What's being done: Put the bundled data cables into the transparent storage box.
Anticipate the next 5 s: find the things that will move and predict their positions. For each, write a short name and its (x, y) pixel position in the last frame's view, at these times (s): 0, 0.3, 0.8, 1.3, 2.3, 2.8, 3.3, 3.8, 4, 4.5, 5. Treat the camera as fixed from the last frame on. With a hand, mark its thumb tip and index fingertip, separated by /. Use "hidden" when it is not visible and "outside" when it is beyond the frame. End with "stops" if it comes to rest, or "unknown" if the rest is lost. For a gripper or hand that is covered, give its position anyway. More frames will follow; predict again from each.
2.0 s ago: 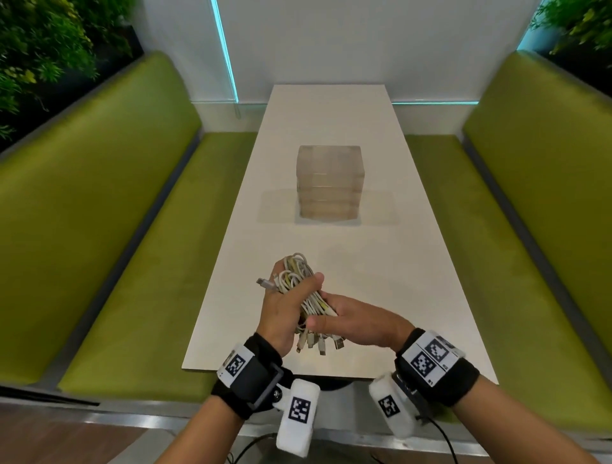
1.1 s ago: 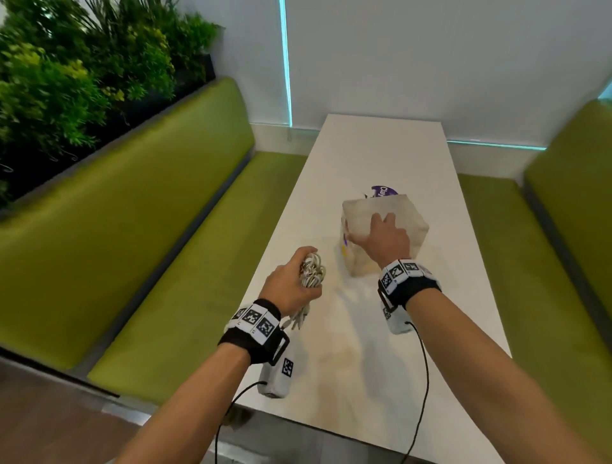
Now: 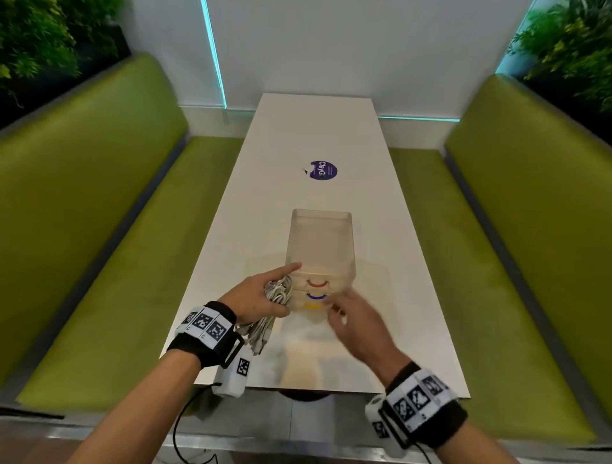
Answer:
bundle of white data cables: (271, 306) (270, 307) (274, 308) (276, 311) (312, 330) (307, 311) (311, 328) (302, 328) (303, 326) stops
clear drawer with yellow handle: (316, 304) (316, 305) (313, 331) (308, 337) stops
left hand: (287, 311)/(303, 262) (287, 311)/(302, 263) (292, 310)/(303, 259) (295, 309)/(304, 257) (312, 277)/(322, 257) (296, 276)/(320, 260) (301, 271)/(320, 259) (291, 275)/(319, 265) stops
right hand: (330, 305)/(324, 293) (317, 329)/(314, 306) (313, 353)/(308, 338) (295, 353)/(302, 323) (324, 331)/(327, 328) (293, 322)/(334, 297) (335, 327)/(327, 312) (310, 336)/(308, 325) (315, 327)/(309, 311) (302, 350)/(302, 327) (306, 352)/(309, 338)

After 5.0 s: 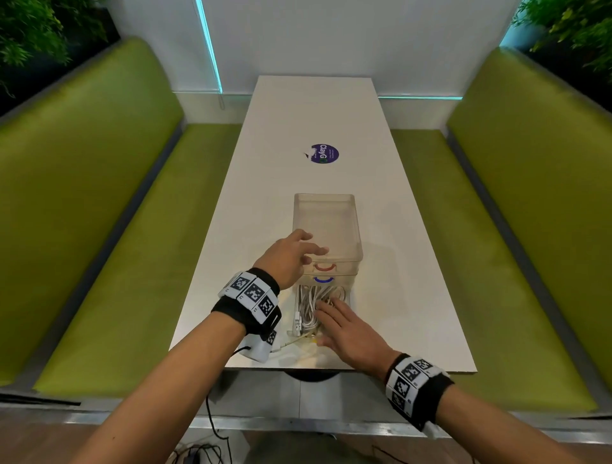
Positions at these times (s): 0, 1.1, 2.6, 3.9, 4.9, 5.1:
bundle of white data cables: (314, 306) (318, 304) (312, 304) (319, 300) (317, 296) (317, 291)
clear drawer with yellow handle: (320, 315) (320, 315) (320, 315) (317, 307) (320, 303) (317, 295)
right hand: (316, 333)/(318, 320) (345, 313)/(344, 312) (320, 313)/(314, 297) (294, 322)/(299, 324) (346, 309)/(326, 291) (348, 302)/(339, 294)

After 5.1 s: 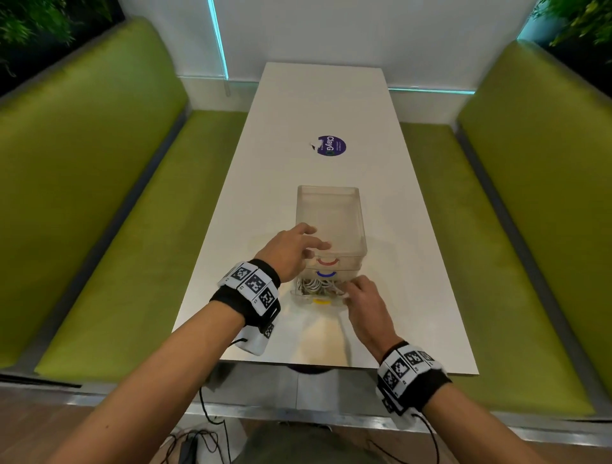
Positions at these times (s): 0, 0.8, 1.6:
right hand: (351, 299)/(342, 291) (349, 311)/(343, 302) (331, 296)/(330, 299)

